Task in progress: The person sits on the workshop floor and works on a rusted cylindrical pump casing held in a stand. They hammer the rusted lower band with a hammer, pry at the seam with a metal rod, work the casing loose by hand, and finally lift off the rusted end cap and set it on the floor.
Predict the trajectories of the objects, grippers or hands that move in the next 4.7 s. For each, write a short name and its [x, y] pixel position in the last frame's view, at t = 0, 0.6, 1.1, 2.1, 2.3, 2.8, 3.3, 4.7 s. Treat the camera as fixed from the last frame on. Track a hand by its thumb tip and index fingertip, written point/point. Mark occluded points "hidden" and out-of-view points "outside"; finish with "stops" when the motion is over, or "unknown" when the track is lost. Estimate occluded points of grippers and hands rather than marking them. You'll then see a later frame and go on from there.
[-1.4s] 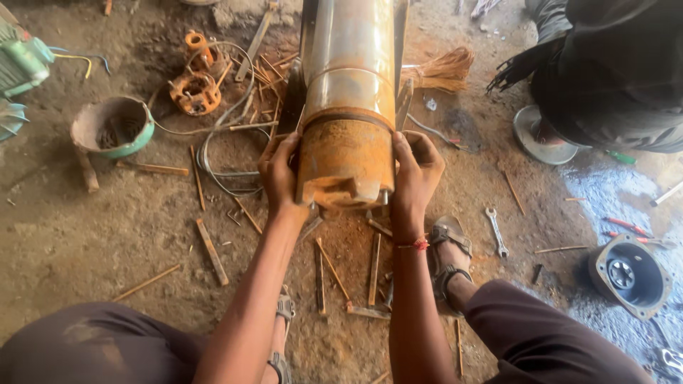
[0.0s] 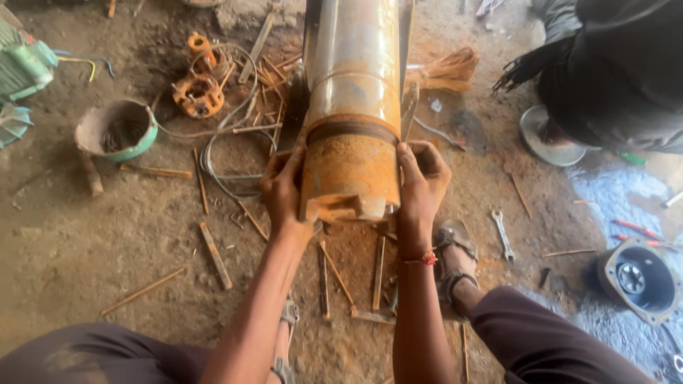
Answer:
rusted cylindrical end cap: [351, 176] [354, 205] [357, 225] [315, 274] [311, 274] [297, 279] [274, 286] [248, 272]
left hand: [295, 151]/[302, 158] [299, 169]/[334, 171] [319, 185]/[347, 196] [272, 219]/[310, 234] [281, 220]/[310, 239] [298, 253]/[295, 247] [275, 280]/[280, 242] [250, 281]/[242, 239]
right hand: [403, 150]/[402, 156] [405, 169]/[405, 174] [415, 192]/[413, 196] [359, 225]/[328, 236] [353, 229]/[327, 237] [329, 243]/[315, 244] [319, 240]/[287, 247] [288, 257]/[287, 253]

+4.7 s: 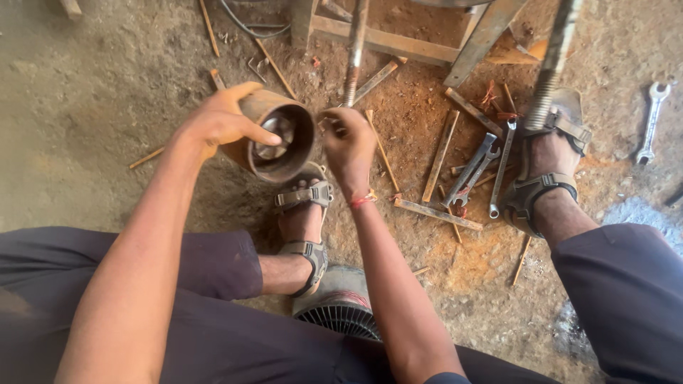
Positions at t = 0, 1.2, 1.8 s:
rusted cylindrical end cap: [271, 135] [292, 105] [311, 113]
left hand: [273, 148]/[263, 88] [319, 117]/[278, 75] [310, 99]/[271, 89]
right hand: [322, 121]/[321, 115] [316, 101]/[318, 107] [325, 93]/[340, 79]

